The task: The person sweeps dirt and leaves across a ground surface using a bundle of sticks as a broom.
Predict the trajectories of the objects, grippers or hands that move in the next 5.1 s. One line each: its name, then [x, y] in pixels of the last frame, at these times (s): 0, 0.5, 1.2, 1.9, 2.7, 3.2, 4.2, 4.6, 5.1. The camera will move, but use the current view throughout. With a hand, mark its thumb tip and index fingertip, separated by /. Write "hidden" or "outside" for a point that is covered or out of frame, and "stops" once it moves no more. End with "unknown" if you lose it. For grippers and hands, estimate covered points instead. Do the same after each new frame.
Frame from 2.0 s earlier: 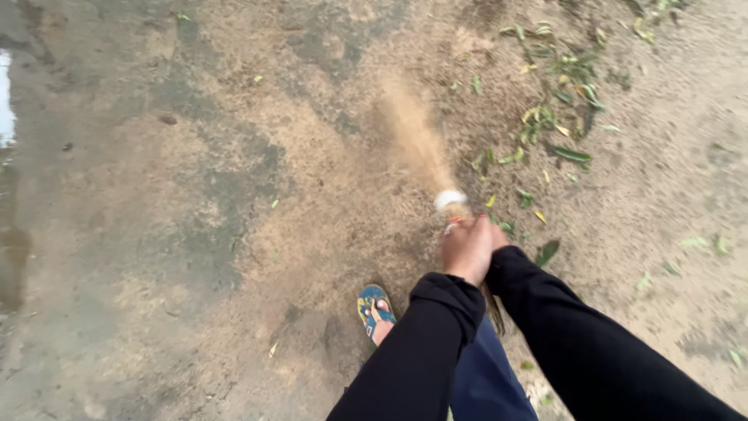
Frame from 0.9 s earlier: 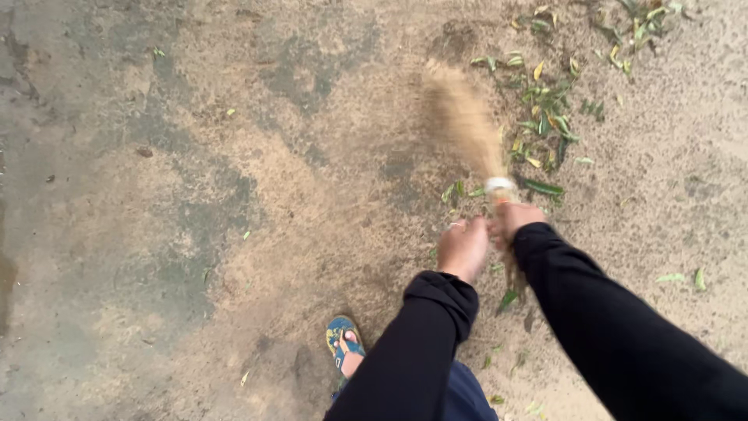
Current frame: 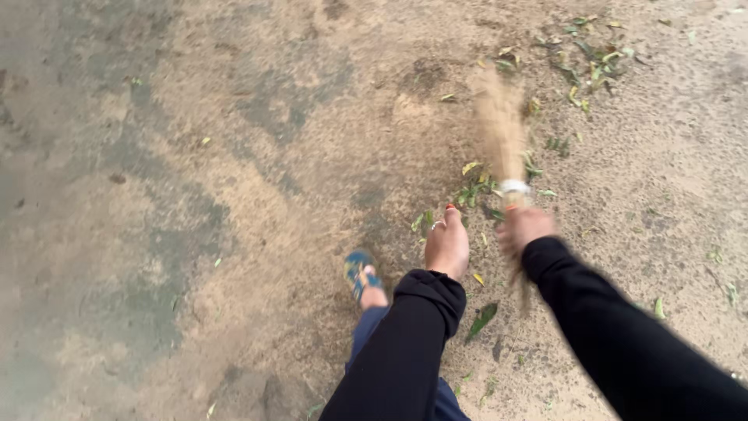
stick broom with white band: [511, 168] [464, 153] [445, 152] [438, 138] [493, 117] [529, 91] [530, 100] [586, 58] [591, 70]
left hand: [448, 206]/[459, 230] [485, 183]/[492, 186] [476, 173]/[467, 181] [478, 154]/[455, 158] [526, 129]/[522, 147] [556, 115]/[532, 116] [569, 102]/[560, 115] [583, 82]/[581, 84] [597, 79]/[597, 96]
right hand: [510, 212]/[506, 225] [479, 211]/[479, 209] [463, 195]/[463, 197] [463, 185]/[457, 190] [502, 161]/[500, 177] [524, 142]/[539, 149] [539, 135]/[533, 149] [561, 110]/[573, 118] [584, 109]/[579, 129]

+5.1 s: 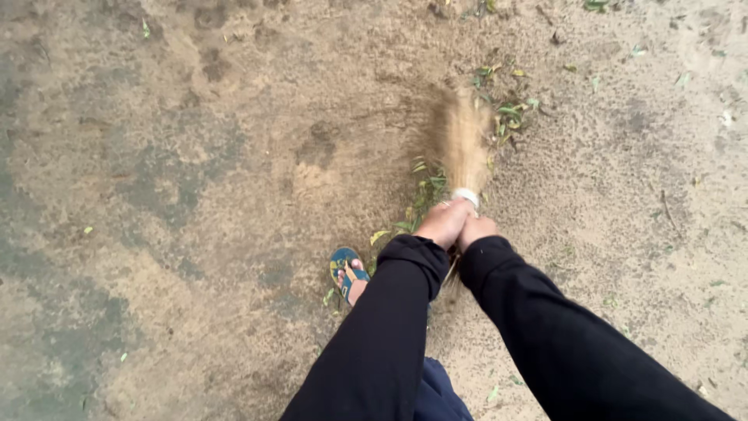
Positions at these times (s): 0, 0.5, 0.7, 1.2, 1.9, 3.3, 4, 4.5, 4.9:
stick broom with white band: [465, 175] [376, 161] [417, 160] [384, 138] [445, 72] [506, 51] [550, 50] [564, 66] [484, 37]
left hand: [461, 202]/[467, 211] [410, 194]/[407, 195] [441, 194]/[437, 204] [406, 171]/[391, 161] [457, 116]/[443, 112] [541, 85]/[507, 87] [559, 82]/[543, 86] [582, 80]/[577, 96] [541, 42]/[522, 55]
right hand: [463, 210]/[462, 224] [403, 202]/[400, 206] [430, 203]/[429, 209] [402, 188]/[407, 186] [449, 132]/[457, 128] [505, 107]/[497, 113] [531, 96]/[518, 107] [545, 112]/[540, 122] [499, 93]/[492, 97]

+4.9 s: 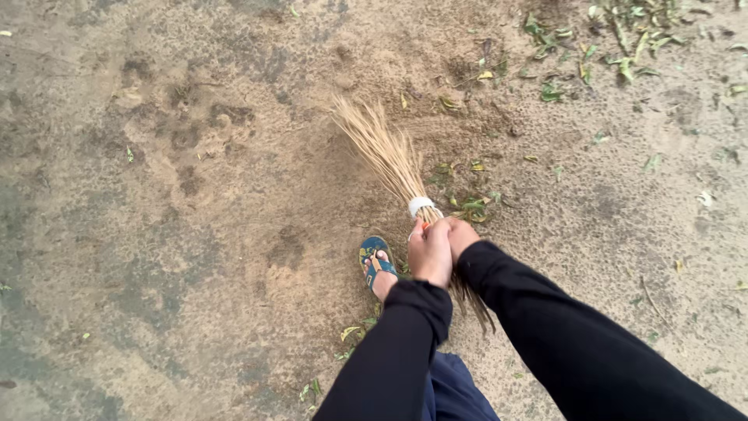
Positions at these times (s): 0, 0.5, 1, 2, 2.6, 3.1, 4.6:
stick broom with white band: [410, 188] [487, 133] [455, 137] [555, 61] [596, 74] [522, 70] outside
left hand: [447, 219]/[440, 218] [486, 180]/[480, 169] [478, 158]/[475, 168] [548, 106]/[547, 103] [590, 89]/[598, 102] [577, 65]/[551, 88] outside
right hand: [437, 227]/[433, 228] [473, 178]/[478, 180] [469, 174]/[460, 180] [537, 112]/[542, 118] [570, 114]/[562, 128] [538, 112]/[530, 119] [541, 22]/[533, 41]

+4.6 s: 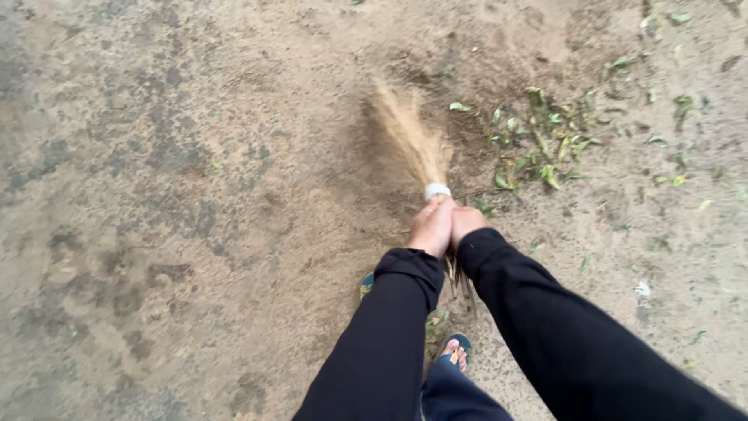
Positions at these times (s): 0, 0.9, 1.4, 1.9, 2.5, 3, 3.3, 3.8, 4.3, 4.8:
stick broom with white band: [430, 173] [512, 138] [487, 124] [506, 101] [616, 86] [619, 75] [585, 46] [645, 18] outside outside
left hand: [451, 200]/[456, 202] [557, 156]/[564, 165] [515, 147]/[521, 147] [536, 135]/[539, 139] [596, 117]/[606, 134] [596, 110]/[601, 121] [618, 63]/[585, 78] [648, 36]/[652, 62] [592, 4]/[588, 19] outside/[606, 7]
right hand: [446, 205]/[444, 213] [536, 182]/[531, 189] [505, 165]/[502, 179] [521, 157]/[514, 154] [611, 114]/[594, 134] [616, 101]/[604, 117] [599, 95]/[585, 102] [620, 69]/[624, 85] [566, 47]/[562, 54] [609, 23]/[594, 30]

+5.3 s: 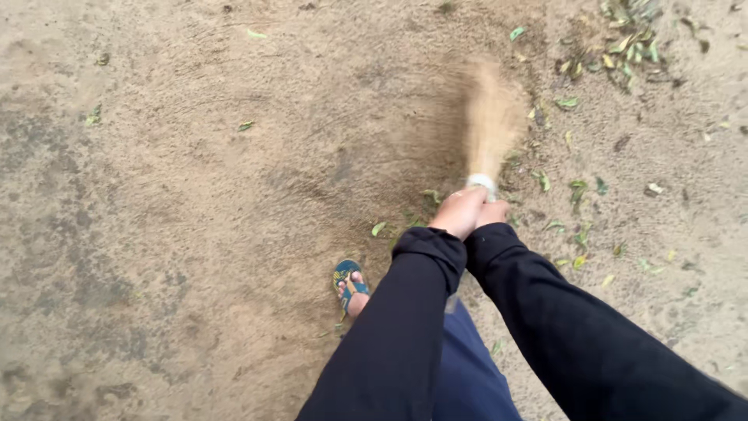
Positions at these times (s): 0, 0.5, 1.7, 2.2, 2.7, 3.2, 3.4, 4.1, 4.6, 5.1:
stick broom with white band: [484, 164] [423, 144] [500, 75] [519, 71] [464, 69] [516, 5] [475, 24] outside outside outside
left hand: [478, 192]/[483, 200] [458, 166]/[456, 166] [504, 104]/[504, 106] [513, 82]/[512, 100] [479, 86]/[479, 99] [500, 42]/[504, 45] [501, 53]/[507, 63] [565, 3]/[568, 33] [624, 1]/[612, 42] [606, 1]/[594, 33]
right hand: [468, 192]/[468, 201] [442, 178]/[447, 181] [481, 129]/[504, 133] [498, 108]/[523, 123] [472, 113]/[474, 123] [492, 64]/[513, 67] [484, 74]/[491, 82] [538, 36]/[553, 43] [605, 27]/[619, 40] [577, 35]/[574, 49]

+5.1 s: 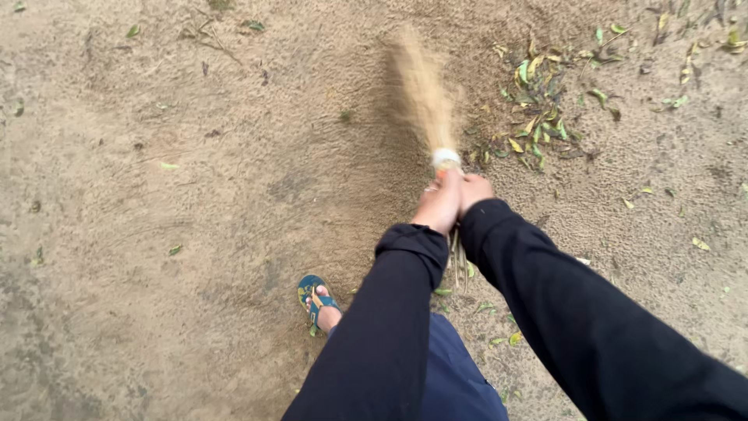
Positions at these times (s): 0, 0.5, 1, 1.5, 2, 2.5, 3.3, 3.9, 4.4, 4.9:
stick broom with white band: [439, 139] [428, 139] [464, 135] [381, 126] [425, 154] [385, 136] [427, 118] [435, 133] [432, 144] [410, 134]
left hand: [450, 171]/[457, 182] [438, 188]/[403, 182] [389, 197]/[368, 190] [354, 196]/[367, 217] [412, 209]/[423, 200] [378, 192]/[381, 172] [411, 160]/[418, 142] [409, 164]/[420, 164] [413, 169]/[420, 174] [405, 170]/[413, 165]
right hand: [447, 176]/[452, 181] [441, 185]/[438, 187] [453, 179]/[451, 184] [377, 185]/[379, 182] [425, 205]/[419, 202] [379, 185]/[387, 174] [411, 162]/[411, 156] [415, 164]/[421, 159] [420, 169]/[416, 163] [411, 168]/[406, 163]

